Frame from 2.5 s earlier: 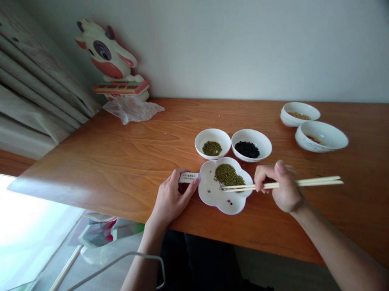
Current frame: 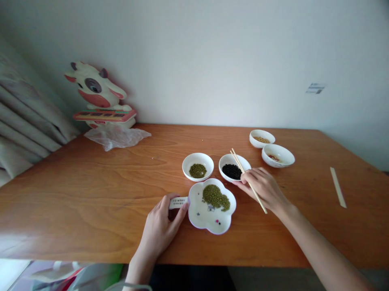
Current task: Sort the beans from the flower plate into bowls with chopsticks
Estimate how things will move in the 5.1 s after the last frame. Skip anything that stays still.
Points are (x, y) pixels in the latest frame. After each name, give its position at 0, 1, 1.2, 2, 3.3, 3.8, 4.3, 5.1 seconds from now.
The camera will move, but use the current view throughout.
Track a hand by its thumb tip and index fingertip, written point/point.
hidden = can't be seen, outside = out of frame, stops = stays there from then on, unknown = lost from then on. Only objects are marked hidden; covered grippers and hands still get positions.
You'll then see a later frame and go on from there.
pair of wooden chopsticks: (249, 180) (226, 170) (220, 170) (236, 181) (235, 182) (239, 176) (244, 171) (257, 170)
white bowl of black beans: (234, 168) (231, 152) stops
left hand: (185, 206)/(180, 200) (182, 207)/(178, 201) (180, 206)/(177, 204) (175, 201)/(172, 199) (175, 202)/(173, 203) stops
right hand: (238, 184)/(245, 186) (220, 177)/(225, 180) (213, 177)/(218, 178) (229, 186)/(236, 189) (232, 186)/(235, 190) (233, 181)/(237, 184) (234, 182)/(242, 184) (239, 177)/(251, 181)

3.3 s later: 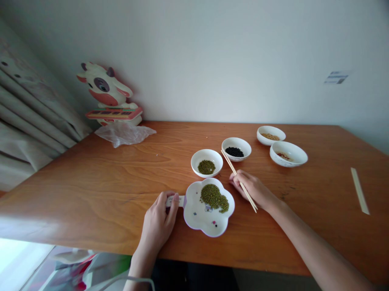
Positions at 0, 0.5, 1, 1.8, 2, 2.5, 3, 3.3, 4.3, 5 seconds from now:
pair of wooden chopsticks: (239, 180) (244, 174) (249, 170) (263, 169) (267, 167) (268, 167) (279, 130) (263, 138) (255, 177) (223, 167)
white bowl of black beans: (236, 150) (236, 150) (236, 150) (236, 150) (236, 150) (236, 150) (236, 150) (236, 150) (244, 164) (244, 161)
small yellow soybean: hidden hidden hidden (239, 170) (244, 165) (246, 163) hidden hidden hidden hidden
right hand: (236, 184)/(239, 189) (238, 179)/(241, 183) (238, 180)/(247, 183) (243, 176)/(256, 180) (249, 166)/(262, 171) (252, 164)/(264, 170) (266, 134)/(273, 134) (253, 139)/(260, 141) (245, 179)/(256, 183) (215, 173)/(223, 175)

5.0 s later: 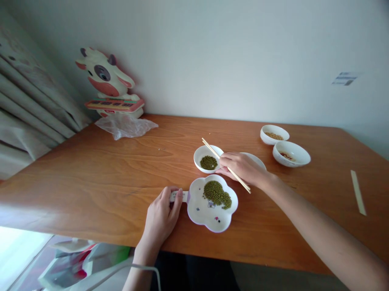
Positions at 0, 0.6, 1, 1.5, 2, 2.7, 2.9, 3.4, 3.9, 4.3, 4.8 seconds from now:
pair of wooden chopsticks: (226, 165) (225, 163) (237, 164) (247, 174) (239, 171) (233, 178) (231, 180) (254, 185) (266, 183) (264, 174) (255, 174)
white bowl of green mung beans: (209, 159) (210, 156) (211, 158) (212, 159) (212, 158) (212, 163) (208, 165) stops
flower-shaped plate with handle: (212, 203) (213, 203) (214, 203) (215, 204) (215, 204) (218, 208) (218, 212) (217, 216) stops
left hand: (181, 193)/(180, 193) (182, 193)/(180, 193) (184, 195)/(181, 194) (186, 197)/(183, 195) stops
right hand: (218, 170)/(227, 173) (214, 169)/(225, 169) (225, 168)/(236, 171) (236, 174)/(246, 178) (234, 171)/(236, 176) (227, 180)/(231, 185) (225, 182)/(230, 187) (260, 179)/(244, 181) (273, 171)/(251, 183) (256, 169)/(251, 175) (240, 172)/(249, 176)

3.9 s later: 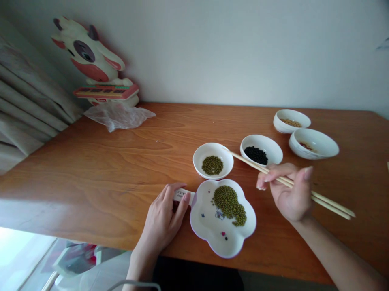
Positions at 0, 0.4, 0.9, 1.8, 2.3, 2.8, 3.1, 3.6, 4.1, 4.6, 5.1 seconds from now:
pair of wooden chopsticks: (291, 184) (286, 171) (270, 170) (294, 190) (292, 189) (279, 211) (277, 215) (279, 215) (277, 213) (276, 213) (268, 213)
white bowl of black beans: (261, 152) (261, 152) (261, 153) (255, 158) stops
right hand: (301, 167)/(269, 182) (276, 164)/(268, 172) (251, 167)/(263, 171) (299, 171)/(273, 186) (290, 169)/(269, 191) (264, 199)/(250, 216) (261, 206)/(247, 217) (275, 210)/(251, 218) (272, 204)/(249, 217) (280, 202)/(247, 213) (265, 204)/(240, 211)

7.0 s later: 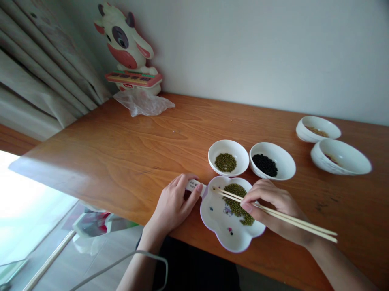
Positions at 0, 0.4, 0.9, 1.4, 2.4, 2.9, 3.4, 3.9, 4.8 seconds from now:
pair of wooden chopsticks: (277, 214) (279, 215) (285, 221) (279, 219) (275, 207) (289, 212) (285, 210) (290, 210) (310, 200)
right hand: (245, 208)/(246, 210) (249, 205)/(251, 210) (258, 206)/(253, 214) (257, 203)/(253, 215) (260, 198)/(250, 205) (298, 200)/(264, 214) (287, 197)/(259, 212) (304, 192)/(265, 212) (352, 181)/(291, 201)

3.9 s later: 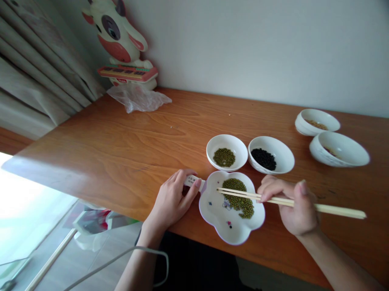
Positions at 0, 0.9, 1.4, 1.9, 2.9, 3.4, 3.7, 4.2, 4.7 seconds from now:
pair of wooden chopsticks: (289, 202) (309, 192) (293, 200) (289, 202) (289, 200) (289, 202) (289, 202) (287, 202) (297, 200)
right hand: (303, 184)/(264, 205) (351, 172)/(290, 194) (317, 186)/(271, 205) (310, 189)/(267, 206) (305, 185)/(267, 205) (299, 186)/(265, 206) (306, 186)/(268, 207) (297, 186)/(265, 208) (324, 179)/(278, 203)

